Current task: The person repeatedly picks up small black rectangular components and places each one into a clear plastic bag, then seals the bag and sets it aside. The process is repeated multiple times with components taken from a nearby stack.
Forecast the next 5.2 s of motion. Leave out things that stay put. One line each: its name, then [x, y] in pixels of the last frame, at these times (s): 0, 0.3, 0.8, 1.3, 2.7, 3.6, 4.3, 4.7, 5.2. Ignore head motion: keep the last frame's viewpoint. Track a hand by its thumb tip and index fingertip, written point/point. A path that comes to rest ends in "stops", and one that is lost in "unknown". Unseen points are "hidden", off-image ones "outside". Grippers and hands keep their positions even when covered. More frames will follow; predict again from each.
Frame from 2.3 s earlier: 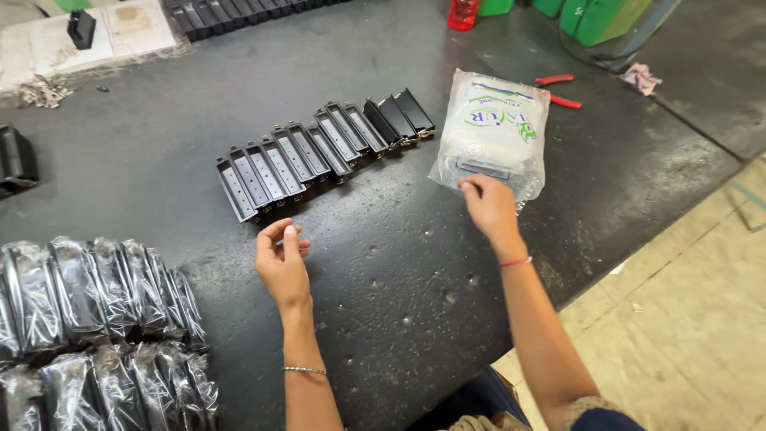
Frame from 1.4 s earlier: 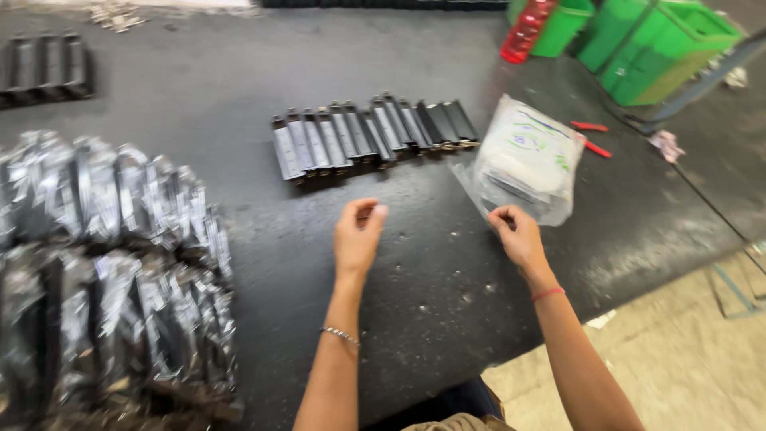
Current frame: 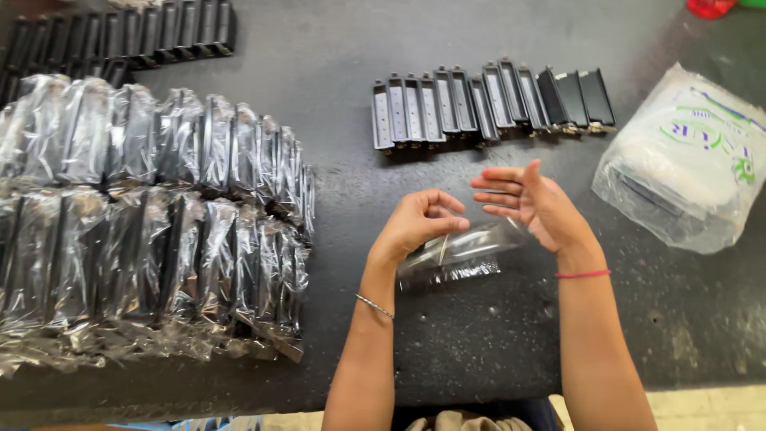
clear plastic bag: [461, 254] [453, 246] [461, 265] [452, 271] [445, 264] [418, 245] [451, 270] [444, 268] [449, 243]
left hand: [462, 226]/[459, 212] [452, 212]/[446, 203] [443, 186]/[443, 196] [437, 185]/[436, 189] [446, 190]/[452, 192] [414, 174]/[413, 186] [436, 192]/[443, 185] [441, 200]/[438, 199] [413, 179]/[425, 198]
right hand: [531, 161]/[489, 173] [465, 206]/[464, 200] [464, 189]/[461, 196] [456, 199]/[456, 196] [470, 181]/[462, 196] [470, 188]/[466, 197] [458, 192]/[467, 217] [454, 202]/[453, 203] [484, 180]/[479, 203]

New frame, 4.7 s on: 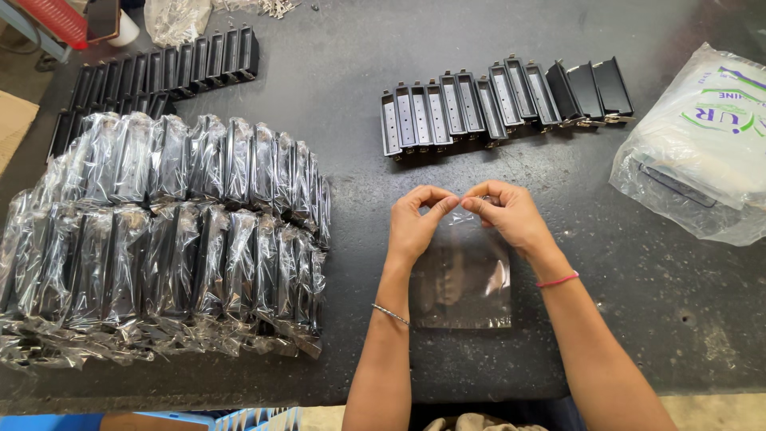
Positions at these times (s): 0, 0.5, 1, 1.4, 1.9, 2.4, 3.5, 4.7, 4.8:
clear plastic bag: [461, 268] [463, 244] [456, 235] [447, 269] [535, 188] [536, 197] [395, 202] [411, 199] [413, 200]
black rectangular component: [491, 109] [491, 109] [491, 109] [491, 109] [491, 109] [491, 109] [491, 109] [518, 228] [510, 235]
left hand: [454, 201]/[451, 201] [424, 183]/[438, 200] [406, 174]/[407, 197] [458, 198]/[464, 213] [526, 250]/[530, 259] [452, 183]/[458, 189] [451, 236]/[439, 178] [461, 194]/[464, 177] [467, 195]/[469, 178]
right hand: [468, 203]/[467, 204] [496, 179]/[493, 203] [499, 175]/[491, 194] [485, 266]/[457, 247] [518, 167]/[529, 146] [492, 177]/[515, 149] [448, 234]/[434, 190] [564, 229]/[566, 238] [555, 233]/[560, 242]

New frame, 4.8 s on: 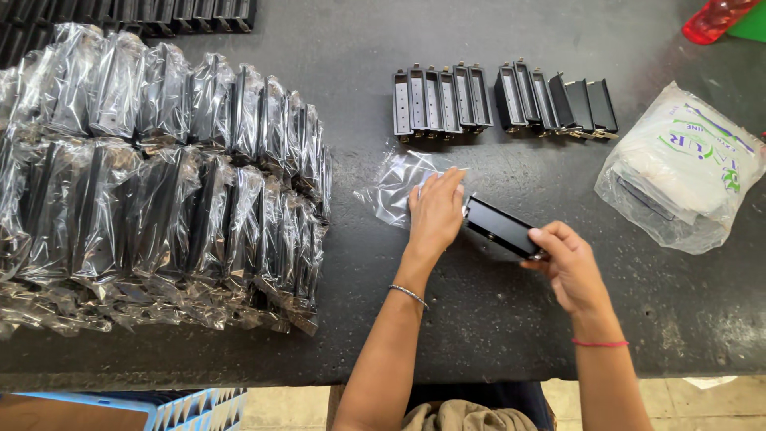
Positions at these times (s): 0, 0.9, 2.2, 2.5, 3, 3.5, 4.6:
clear plastic bag: [405, 187] [449, 184] [470, 187] [477, 212] [485, 229] [466, 238] [405, 209]
black rectangular component: [503, 229] [484, 216] [482, 210] [480, 226] [475, 232] [468, 239] [414, 219]
left hand: [459, 188]/[461, 172] [517, 204]/[514, 183] [526, 215]/[515, 207] [546, 248]/[538, 236] [483, 209]/[487, 202] [489, 228]/[471, 230] [414, 184]/[403, 181]
right hand: [538, 232]/[540, 241] [511, 233]/[508, 228] [502, 225]/[492, 220] [521, 247]/[523, 250] [513, 239]/[500, 235] [570, 210]/[558, 207] [453, 172]/[449, 169]

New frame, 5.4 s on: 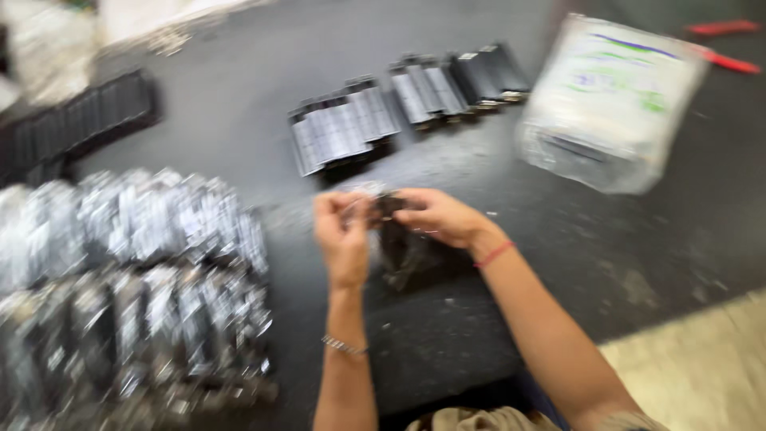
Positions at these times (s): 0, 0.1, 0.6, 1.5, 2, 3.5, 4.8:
clear plastic bag: [397, 233] [388, 225] [403, 201] [405, 220] [408, 217] [407, 215] [398, 211]
black rectangular component: [395, 233] [392, 229] [408, 203] [406, 222] [406, 220] [404, 218] [396, 215]
left hand: [362, 199]/[352, 204] [356, 195]/[345, 199] [400, 206]/[368, 184] [393, 202]/[391, 187] [405, 200]/[381, 174] [399, 206]/[388, 196] [392, 210]/[395, 191]
right hand: [396, 214]/[379, 202] [399, 209]/[386, 199] [425, 184]/[414, 173] [419, 200]/[408, 192] [414, 216]/[404, 202] [416, 196]/[406, 180] [406, 186]/[407, 193]

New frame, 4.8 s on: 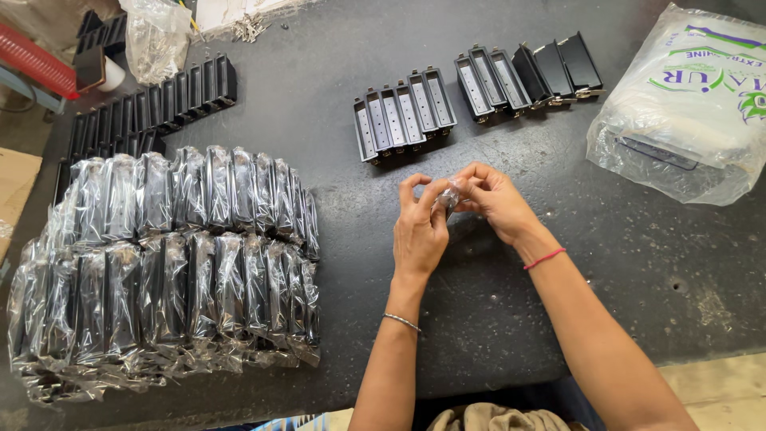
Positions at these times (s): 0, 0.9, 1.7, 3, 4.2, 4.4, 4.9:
clear plastic bag: [449, 204] [454, 210] [455, 210] [468, 204] [453, 201] [454, 193] [451, 173]
black rectangular component: [446, 207] [450, 211] [451, 211] [465, 207] [449, 208] [453, 197] [452, 176]
left hand: [443, 202]/[448, 183] [446, 203]/[444, 181] [451, 202]/[448, 185] [461, 207]/[459, 184] [459, 202]/[451, 199] [453, 196]/[432, 180] [451, 177]/[432, 158]
right hand: [459, 179]/[459, 187] [457, 185]/[451, 180] [459, 193]/[455, 189] [475, 184]/[475, 186] [461, 182]/[456, 179] [469, 176]/[463, 175] [462, 165]/[460, 158]

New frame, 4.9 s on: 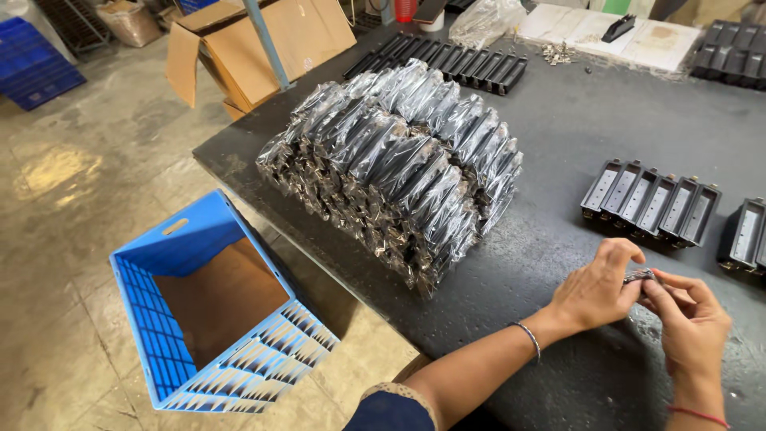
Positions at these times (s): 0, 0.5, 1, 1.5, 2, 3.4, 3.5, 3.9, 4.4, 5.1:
clear plastic bag: [638, 281] [557, 193] [375, 135] hidden hidden hidden hidden hidden hidden hidden
black rectangular component: [636, 284] [555, 196] [375, 138] hidden hidden hidden hidden hidden hidden hidden
clear plastic bag: hidden hidden hidden hidden hidden hidden hidden hidden outside [762, 412]
left hand: [639, 284]/[635, 254] [559, 218]/[544, 189] [399, 144]/[395, 120] [443, 135]/[429, 102] [650, 301]/[660, 286] [651, 299]/[658, 296] [651, 298]/[659, 296] [653, 298]/[660, 296] [668, 310]/[672, 304] [722, 413]/[696, 364]
right hand: [653, 284]/[655, 278] [669, 277]/[662, 266] [667, 278]/[653, 272] [676, 273]/[660, 272] [680, 297]/[671, 293] outside outside outside outside [670, 420]/outside

